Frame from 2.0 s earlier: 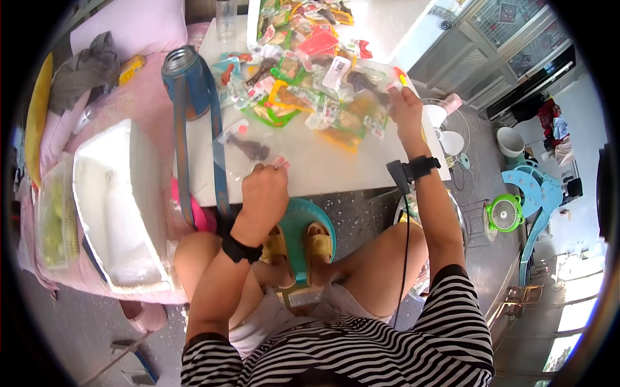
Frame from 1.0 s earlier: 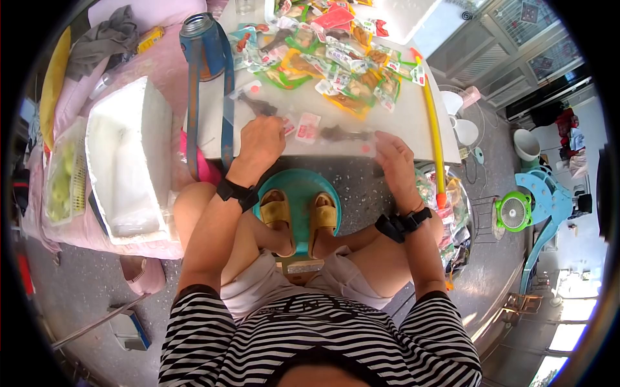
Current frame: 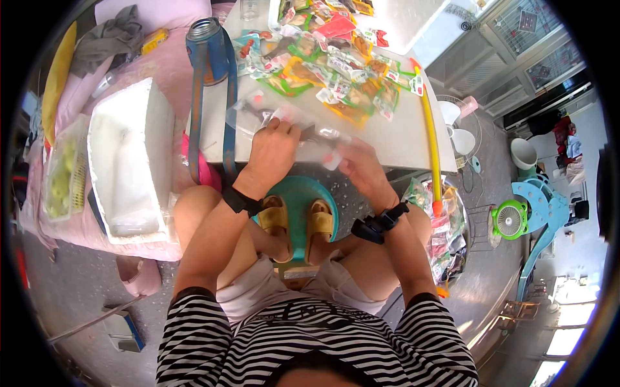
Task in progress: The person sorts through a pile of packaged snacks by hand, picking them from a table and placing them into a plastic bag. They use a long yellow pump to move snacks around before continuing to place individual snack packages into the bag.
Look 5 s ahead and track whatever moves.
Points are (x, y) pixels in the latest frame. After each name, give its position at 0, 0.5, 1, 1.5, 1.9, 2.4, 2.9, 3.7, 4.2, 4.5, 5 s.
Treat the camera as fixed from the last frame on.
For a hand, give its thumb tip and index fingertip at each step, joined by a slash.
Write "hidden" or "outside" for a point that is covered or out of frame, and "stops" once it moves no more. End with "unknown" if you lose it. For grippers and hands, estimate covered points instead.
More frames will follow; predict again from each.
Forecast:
clear plastic bag with dark snacks: (262, 118) (261, 115) (260, 104) (260, 104) (260, 104) (264, 105) (265, 102) (266, 107) stops
clear packet of dark meat: (308, 134) (276, 114) (269, 103) (267, 100) (268, 100) (274, 101) (272, 98) (275, 103) stops
clear packet of dark meat: hidden hidden hidden hidden hidden hidden (347, 56) (334, 107) (325, 119) (357, 102) (329, 147)
left hand: (290, 139)/(292, 135) (287, 138)/(289, 135) (274, 134)/(275, 132) (282, 145)/(277, 139) (278, 143)/(275, 137) (281, 140)/(278, 141) (279, 143)/(278, 145) (282, 135)/(279, 139) (284, 136)/(282, 135) stops
right hand: (340, 146)/(334, 142) (294, 137)/(289, 141) (288, 139)/(285, 144) (322, 47)/(330, 45) (335, 42)/(340, 43) (379, 55)/(377, 58) (358, 58)/(354, 46) (331, 120)/(348, 104) (335, 143)/(350, 132) (376, 127)/(376, 133) (357, 153)/(359, 158)

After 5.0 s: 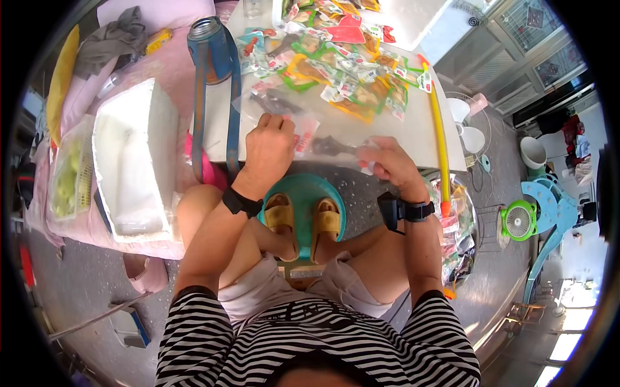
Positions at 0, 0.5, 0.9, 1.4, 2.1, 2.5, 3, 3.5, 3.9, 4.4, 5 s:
clear plastic bag with dark snacks: (272, 104) (265, 110) (259, 106) (267, 107) (313, 118) (445, 184) (434, 269) (515, 237) (454, 248) hidden hidden
clear packet of dark meat: (332, 146) (274, 112) (262, 105) (266, 108) hidden hidden hidden hidden hidden hidden hidden
left hand: (288, 136)/(287, 132) (288, 143)/(291, 135) (285, 136)/(285, 131) (289, 146)/(287, 134) (292, 134)/(295, 117) (352, 205)/(360, 168) (336, 172)/(348, 144) (332, 161)/(342, 135) (328, 159)/(341, 133) (313, 147)/(320, 121) (135, 128)/(135, 117)
right hand: (361, 152)/(364, 157) (301, 137)/(298, 135) (286, 128)/(288, 135) (296, 115)/(304, 127) (299, 121)/(285, 129) (448, 212)/(434, 216) (434, 280)/(433, 275) (508, 262)/(514, 256) (447, 262)/(446, 262) (473, 211)/(470, 200) (326, 116)/(315, 116)

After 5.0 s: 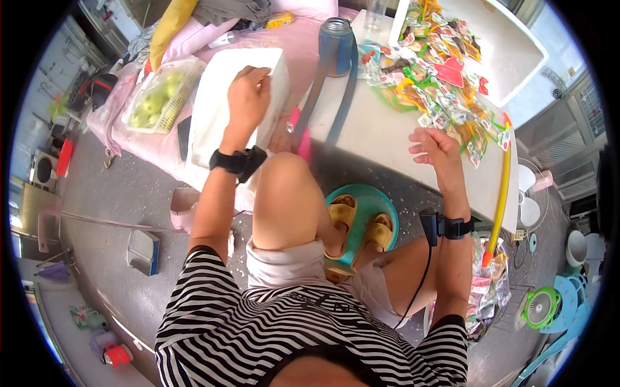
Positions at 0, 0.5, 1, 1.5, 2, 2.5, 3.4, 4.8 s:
clear plastic bag: hidden hidden (382, 87) (390, 112) (387, 109) (387, 114) stops
green-edged snack packet: hidden hidden (456, 134) (456, 134) (456, 134) (456, 134) (455, 156) (412, 161)
left hand: (265, 79)/(268, 70) (224, 122)/(219, 124) (375, 101)/(369, 93) (399, 147)/(394, 141) (389, 130)/(387, 130) (387, 139)/(391, 134) (380, 148)/(387, 140) (394, 134)/(391, 134)
right hand: (424, 134)/(415, 131) (417, 139)/(410, 137) (393, 128)/(382, 127) (408, 131)/(410, 143) (402, 129)/(402, 143) (400, 145)/(402, 156) (469, 152)/(471, 150) (432, 168)/(427, 163)

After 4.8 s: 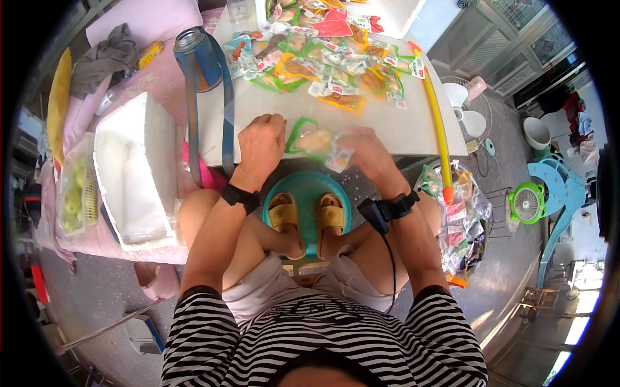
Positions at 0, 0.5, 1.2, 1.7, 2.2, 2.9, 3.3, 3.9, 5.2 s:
clear plastic bag: (262, 108) (262, 113) (267, 105) (258, 105) (263, 107) (256, 109) (256, 108) (244, 109) (230, 111)
green-edged snack packet: (316, 142) (285, 128) (269, 104) (262, 103) (265, 106) (261, 106) (259, 105) (240, 100) (233, 102)
green-edged snack packet: (392, 86) (392, 86) (392, 86) (385, 85) (387, 115) (362, 138) (312, 126) (255, 117) (227, 115)
left hand: (283, 124)/(279, 126) (289, 135)/(289, 133) (293, 137)/(295, 134) (289, 133)/(285, 131) (288, 136)/(283, 133) (285, 130)/(282, 130) (288, 129)/(285, 128) (271, 126)/(268, 124) (268, 129)/(265, 131)
right hand: (340, 140)/(334, 136) (314, 137)/(310, 141) (295, 132)/(289, 127) (385, 97)/(397, 86) (394, 137)/(398, 133) (380, 126)/(377, 125) (325, 125)/(320, 121) (277, 126)/(279, 131) (342, 61)/(340, 60)

